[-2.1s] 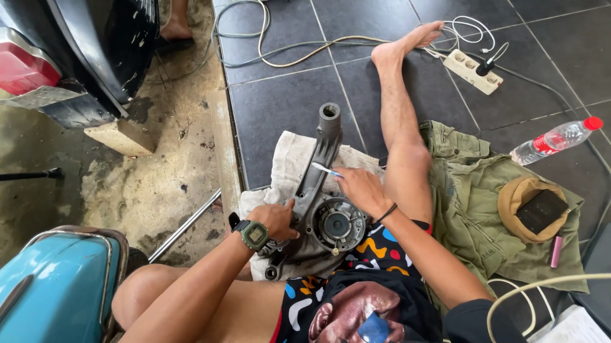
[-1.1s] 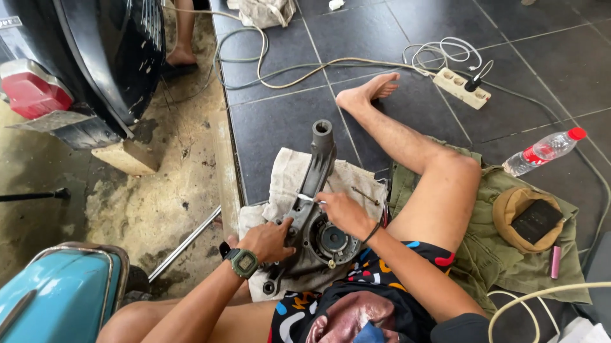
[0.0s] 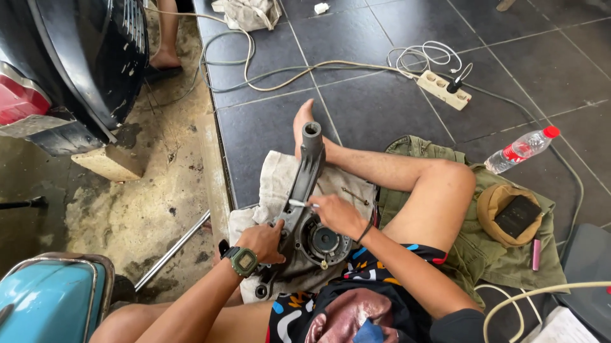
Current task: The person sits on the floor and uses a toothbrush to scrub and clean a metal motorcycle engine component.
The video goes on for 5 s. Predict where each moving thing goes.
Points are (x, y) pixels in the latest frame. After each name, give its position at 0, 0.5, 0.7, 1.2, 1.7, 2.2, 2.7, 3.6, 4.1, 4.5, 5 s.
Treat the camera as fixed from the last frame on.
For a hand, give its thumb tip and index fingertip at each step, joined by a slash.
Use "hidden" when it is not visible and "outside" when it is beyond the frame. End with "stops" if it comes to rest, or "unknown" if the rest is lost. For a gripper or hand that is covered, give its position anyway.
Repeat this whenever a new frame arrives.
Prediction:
blue and white toothbrush: (308, 205) (311, 197) (321, 185) (315, 191) (308, 205) (316, 196) (322, 185) (313, 197) (321, 185) (311, 202) (310, 206)
right hand: (316, 207)/(310, 204) (321, 199)/(314, 198) (328, 193)/(322, 190) (324, 197)/(318, 194) (318, 209)/(312, 208) (323, 202)/(316, 198) (327, 192)/(322, 187) (321, 203)/(314, 198) (327, 193)/(321, 187) (318, 206)/(313, 202) (319, 208)/(311, 205)

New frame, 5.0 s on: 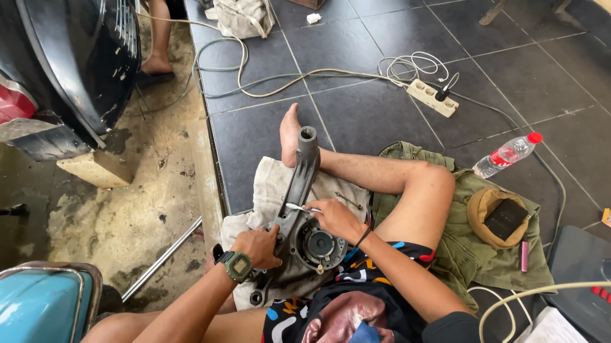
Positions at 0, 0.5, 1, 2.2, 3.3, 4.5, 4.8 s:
blue and white toothbrush: (305, 210) (306, 207) (304, 205) (310, 193) (312, 191) (306, 205) (303, 210)
right hand: (314, 212)/(306, 209) (314, 211)/(307, 208) (311, 210)/(305, 206) (317, 197)/(308, 194) (319, 199)/(313, 194) (312, 211)/(307, 206) (312, 216)/(304, 211)

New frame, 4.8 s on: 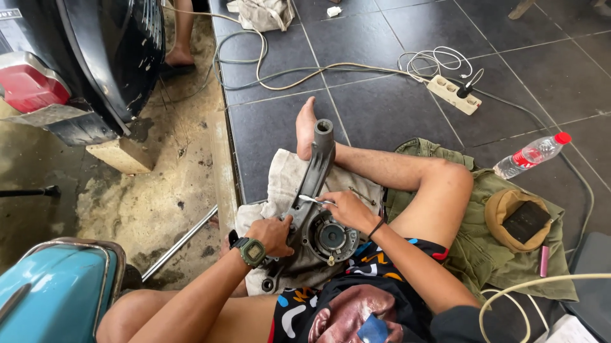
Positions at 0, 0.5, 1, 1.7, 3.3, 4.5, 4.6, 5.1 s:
blue and white toothbrush: (318, 201) (317, 200) (321, 194) (324, 189) (321, 195) (317, 202) (325, 186) (326, 187)

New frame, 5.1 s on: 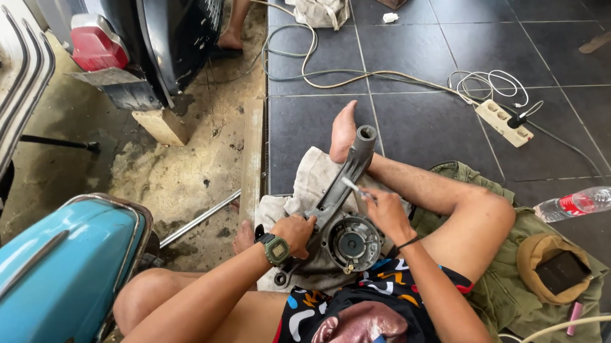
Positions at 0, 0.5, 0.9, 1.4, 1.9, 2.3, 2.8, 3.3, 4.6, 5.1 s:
blue and white toothbrush: (359, 190) (354, 196) (348, 198) (354, 193) (358, 187) (343, 207) (346, 203) (357, 191) (362, 186) (354, 197)
right hand: (363, 203)/(357, 197) (361, 206)/(354, 201) (358, 204)/(352, 198) (359, 203)/(354, 196) (362, 203)/(357, 196) (353, 211)/(348, 205) (356, 206)/(351, 203) (364, 203)/(357, 197) (365, 198)/(362, 196) (361, 205)/(356, 200)

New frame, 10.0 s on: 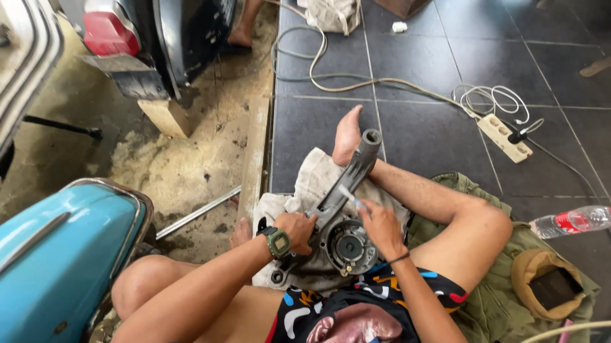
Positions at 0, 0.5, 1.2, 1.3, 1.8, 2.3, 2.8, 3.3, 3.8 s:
blue and white toothbrush: (355, 200) (353, 202) (358, 190) (344, 208) (346, 202) (352, 193) (357, 194) (355, 197) (351, 198)
left hand: (308, 244)/(311, 211) (306, 241)/(309, 209) (304, 243)/(308, 211) (306, 243)/(308, 209) (306, 243)/(308, 209) (304, 247)/(306, 214) (303, 247)/(306, 214) (302, 249)/(304, 217) (319, 228)/(303, 212)

